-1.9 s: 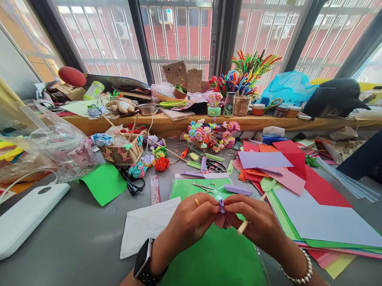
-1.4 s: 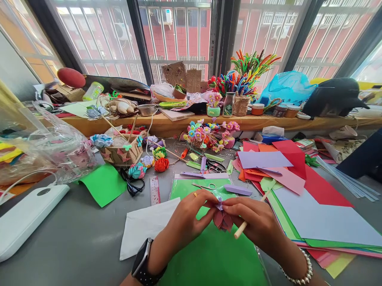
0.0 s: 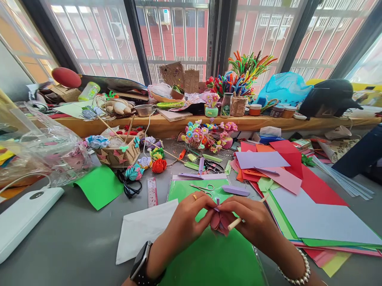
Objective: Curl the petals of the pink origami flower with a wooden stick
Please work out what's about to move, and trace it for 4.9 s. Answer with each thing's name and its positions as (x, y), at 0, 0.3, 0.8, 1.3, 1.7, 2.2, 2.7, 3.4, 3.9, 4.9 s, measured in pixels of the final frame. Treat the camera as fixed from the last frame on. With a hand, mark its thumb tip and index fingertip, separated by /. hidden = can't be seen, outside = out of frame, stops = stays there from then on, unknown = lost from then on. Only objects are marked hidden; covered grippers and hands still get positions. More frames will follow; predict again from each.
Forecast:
pink origami flower: (220, 219) (219, 221) (218, 228) (217, 230) (217, 227) (217, 231) (218, 226) (218, 225) (218, 228) (216, 223)
wooden stick: (246, 214) (245, 214) (248, 217) (246, 216) (249, 215) (248, 218) (252, 217) (253, 219) (253, 218) (252, 227)
left hand: (212, 209)/(216, 211) (213, 210)/(215, 214) (211, 206)/(215, 198) (216, 211)/(216, 208) (218, 207)/(216, 206) (218, 213)/(216, 210) (217, 207)/(215, 208) (217, 207)/(214, 209) (219, 213)/(215, 208) (215, 205)/(211, 204)
right hand: (224, 213)/(219, 213) (221, 216)/(218, 218) (223, 218)/(221, 219) (223, 217)/(216, 217) (223, 218)/(217, 218) (224, 217)/(219, 217) (226, 216)/(223, 218) (226, 218)/(224, 222) (226, 217)/(224, 221) (229, 224)/(224, 223)

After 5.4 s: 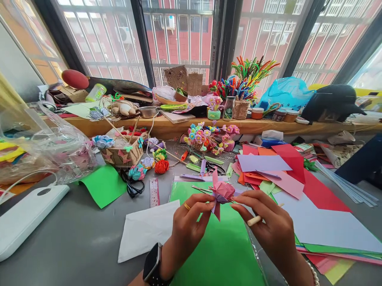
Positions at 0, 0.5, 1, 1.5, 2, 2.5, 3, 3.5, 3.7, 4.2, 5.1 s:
pink origami flower: (221, 193) (229, 189) (220, 194) (221, 193) (222, 194) (221, 193) (221, 195) (222, 195) (221, 195) (219, 199) (210, 191)
wooden stick: (264, 214) (259, 212) (254, 217) (253, 210) (254, 208) (253, 211) (254, 211) (254, 207) (253, 208) (250, 209) (247, 195)
left hand: (210, 207)/(217, 210) (218, 203)/(215, 197) (218, 201)/(222, 197) (221, 203)/(217, 183) (222, 204)/(218, 184) (223, 207)/(217, 186) (225, 208)/(219, 187) (227, 211)/(221, 190) (226, 211)/(219, 189) (223, 213)/(215, 184) (215, 199)/(208, 184)
right hand: (238, 206)/(233, 201) (235, 201)/(233, 202) (231, 210)/(226, 208) (231, 202)/(229, 205) (235, 200)/(232, 205) (232, 202)/(229, 206) (232, 200)/(230, 205) (231, 201)/(232, 206) (230, 201)/(231, 206) (227, 205)/(226, 209) (243, 195)/(231, 184)

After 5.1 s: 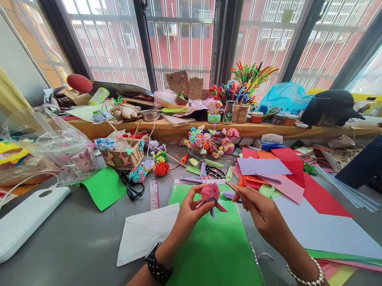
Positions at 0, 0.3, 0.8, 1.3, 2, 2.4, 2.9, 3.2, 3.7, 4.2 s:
pink origami flower: (210, 194) (211, 194) (217, 200) (217, 199) (217, 201) (216, 201) (217, 200) stops
wooden stick: (247, 199) (245, 209) (244, 210) (244, 211) (246, 212) (246, 212) (244, 212) (243, 211) (244, 208) (248, 210)
left hand: (215, 202)/(208, 187) (214, 204)/(207, 184) (221, 212)/(215, 192) (222, 212)/(214, 192) (224, 213)/(216, 195) (224, 212)/(216, 195) (222, 213)/(216, 193) (221, 213)/(216, 193) (221, 212)/(216, 191) (216, 211)/(219, 209)
right hand: (242, 198)/(230, 187) (226, 210)/(228, 213) (226, 208)/(222, 208) (224, 208)/(221, 209) (222, 208)/(217, 209) (226, 203)/(214, 203) (220, 211)/(217, 210) (220, 210)/(220, 211) (223, 206)/(224, 212) (222, 206)/(221, 212)

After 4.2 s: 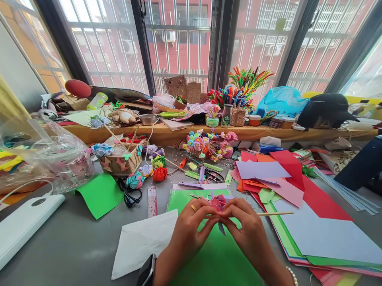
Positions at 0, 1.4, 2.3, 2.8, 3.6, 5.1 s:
wooden stick: (248, 215) (250, 217) (243, 217) (243, 217) (248, 214) (256, 218)
left hand: (215, 217)/(219, 215) (215, 215)/(220, 213) (220, 224)/(207, 188) (221, 218)/(215, 196) (216, 214)/(209, 193) (209, 213)/(216, 212)
right hand: (222, 211)/(221, 218) (220, 210)/(224, 220) (223, 214)/(222, 221) (225, 213)/(221, 208) (233, 209)/(224, 205) (223, 216)/(218, 215)

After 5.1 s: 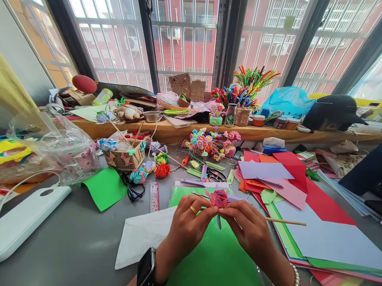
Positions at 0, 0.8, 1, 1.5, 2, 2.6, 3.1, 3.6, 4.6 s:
wooden stick: (258, 218) (259, 219) (262, 221) (252, 219) (247, 218) (247, 217) (242, 217) stops
left hand: (211, 211)/(218, 210) (212, 211)/(215, 210) (212, 211)/(216, 210) (212, 211)/(217, 211) (211, 214)/(219, 214) (210, 214)/(220, 213) (223, 220)/(206, 179) (227, 225)/(217, 189) (225, 223)/(219, 197)

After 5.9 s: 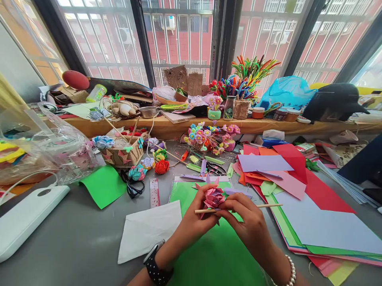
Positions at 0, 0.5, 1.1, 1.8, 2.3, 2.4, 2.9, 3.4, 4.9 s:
pink origami flower: (214, 198) (217, 200) (213, 201) (220, 207) (221, 210) (221, 212) (221, 211) (213, 202) (216, 199)
wooden stick: (239, 208) (243, 208) (253, 199) (246, 207) (248, 211) (249, 212) (252, 208) (258, 196) (255, 202)
left hand: (225, 215)/(218, 189) (228, 219)/(222, 192) (223, 216)/(218, 189) (222, 225)/(222, 192) (222, 223)/(224, 197) (222, 225)/(225, 199) (221, 230)/(223, 199) (210, 214)/(219, 197) (206, 192)/(227, 213)
right hand: (220, 208)/(220, 210) (224, 209)/(223, 212) (248, 196)/(243, 196) (231, 213)/(225, 191) (231, 217)/(226, 205) (232, 217)/(227, 207) (233, 217)/(229, 201) (239, 202)/(236, 185) (237, 197)/(235, 202)

